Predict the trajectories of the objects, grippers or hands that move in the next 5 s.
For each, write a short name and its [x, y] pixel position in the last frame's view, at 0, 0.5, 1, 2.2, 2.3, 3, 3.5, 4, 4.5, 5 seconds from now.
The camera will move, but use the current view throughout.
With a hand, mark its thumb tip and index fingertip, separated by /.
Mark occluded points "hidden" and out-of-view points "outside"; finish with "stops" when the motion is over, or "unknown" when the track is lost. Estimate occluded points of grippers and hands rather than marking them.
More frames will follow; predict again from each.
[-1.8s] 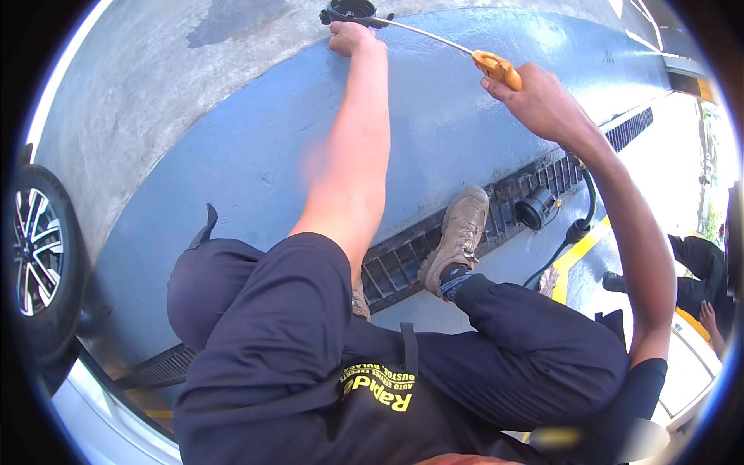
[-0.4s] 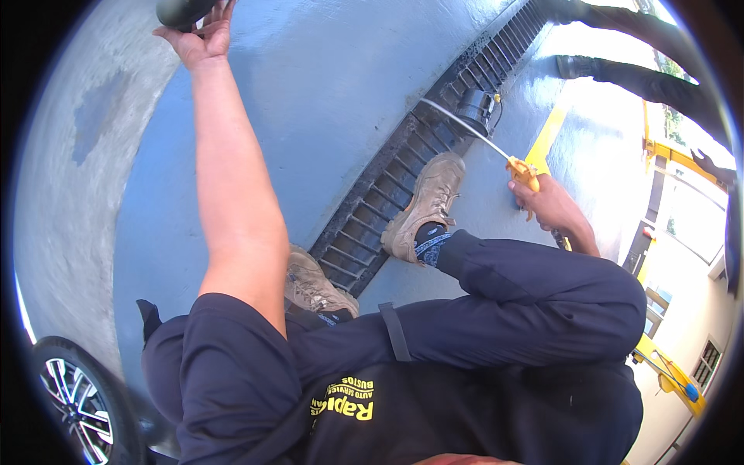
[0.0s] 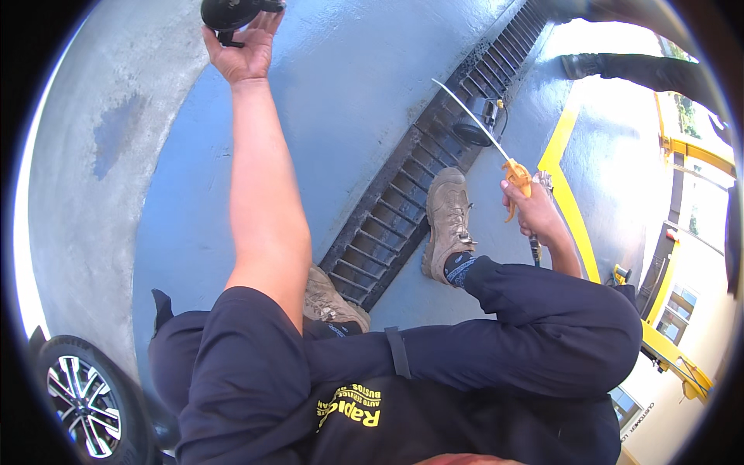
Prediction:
black round filter cap with ports: [232, 12] [231, 30] [214, 61] [206, 55] [207, 56] [200, 61] [204, 76] [201, 75] [212, 46] [306, 32]
orange air blow gun with hose: [517, 178] [475, 148] [460, 176] [401, 57] [393, 50] [362, 59] [353, 54] [349, 49] [408, 49] [567, 104]
left hand: [203, 26]/outside [196, 63]/[230, 28] [170, 102]/[216, 56] [224, 53]/[207, 66] [223, 53]/[207, 66] [213, 58]/[201, 69] [215, 70]/[205, 84] [210, 73]/[206, 82] [216, 47]/[221, 49] [310, 17]/[319, 23]
right hand: [508, 175]/[514, 198] [457, 157]/[464, 180] [448, 186]/[461, 204] [393, 85]/[442, 101] [384, 78]/[435, 94] [359, 83]/[404, 91] [350, 81]/[395, 89] [344, 74]/[388, 82] [401, 75]/[444, 85] [560, 130]/[576, 129]

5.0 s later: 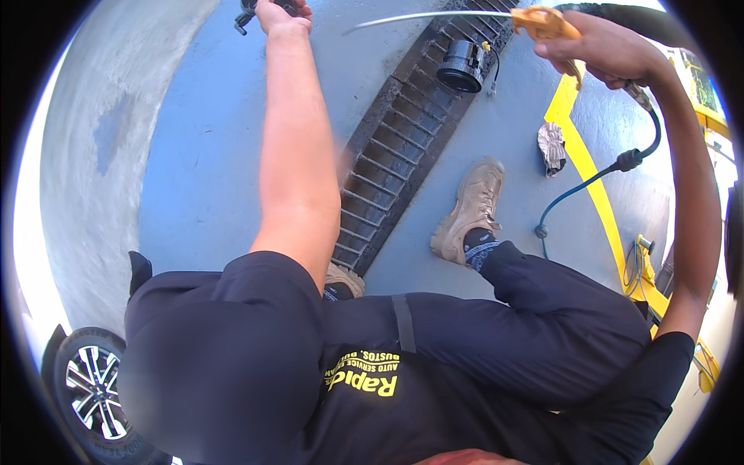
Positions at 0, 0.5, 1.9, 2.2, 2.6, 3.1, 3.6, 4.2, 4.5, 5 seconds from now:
black round filter cap with ports: [265, 7] [407, 88] [436, 145] stops
black cylindrical filter housing with wire: [463, 66] [463, 66] [227, 23] [215, 33] [206, 40] [211, 41] [230, 42] [233, 40] [219, 57] [224, 50]
orange air blow gun with hose: [544, 24] [590, 177] [490, 45] [429, 30] [421, 13] [418, 30] [428, 24] [432, 20] [426, 31] [423, 39]
left hand: outside [391, 79]/[379, 64] [228, 4]/[201, 51] [211, 14]/[207, 44] [196, 23]/[201, 43] [197, 27]/[206, 42] [229, 24]/[209, 62] [213, 30]/[220, 40] [197, 47]/[208, 57] [203, 40]/[213, 50]
right hand: [538, 51]/[563, 55] [579, 180]/[588, 196] [485, 61]/[503, 78] [425, 38]/[452, 52] [412, 36]/[445, 52] [409, 48]/[444, 60] [420, 39]/[451, 54] [424, 43]/[451, 53] [423, 52]/[452, 59] [422, 55]/[451, 61]

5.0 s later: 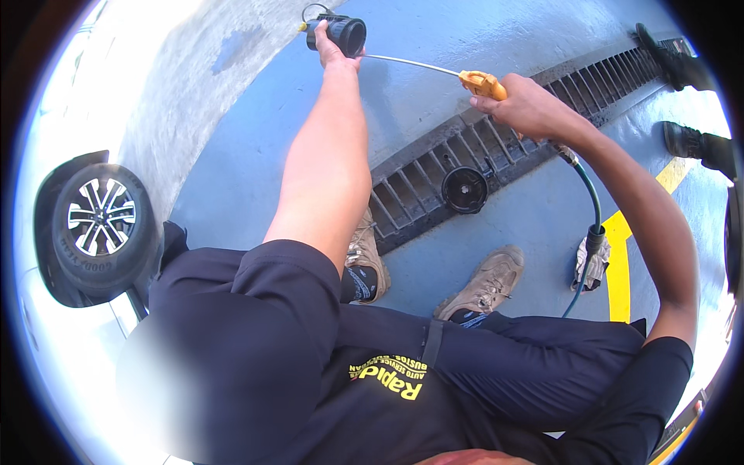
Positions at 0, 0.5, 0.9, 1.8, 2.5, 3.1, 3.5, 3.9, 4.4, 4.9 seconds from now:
orange air blow gun with hose: [482, 85] [487, 81] [492, 80] [488, 84] [488, 83] [496, 75] [497, 81] [497, 78] [496, 83] [495, 83]

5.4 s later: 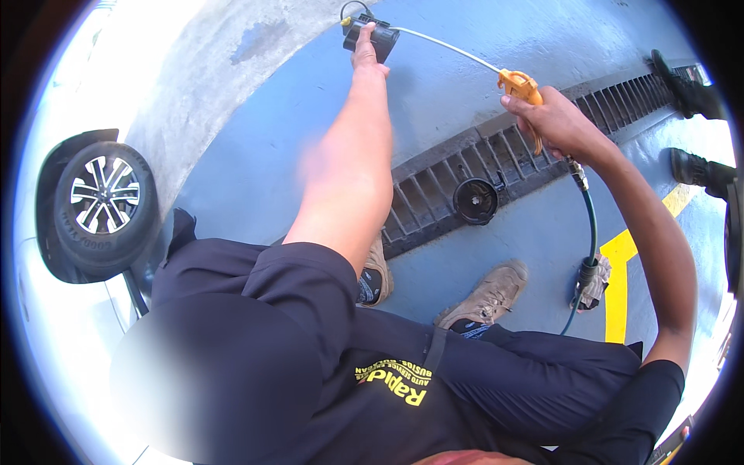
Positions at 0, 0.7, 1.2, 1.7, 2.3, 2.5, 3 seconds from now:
left hand: [373, 23]/[368, 34] [357, 27]/[366, 34] [352, 22]/[368, 23] [343, 23]/[364, 21] [342, 26]/[361, 26] [341, 25]/[361, 26] [346, 20]/[363, 20]

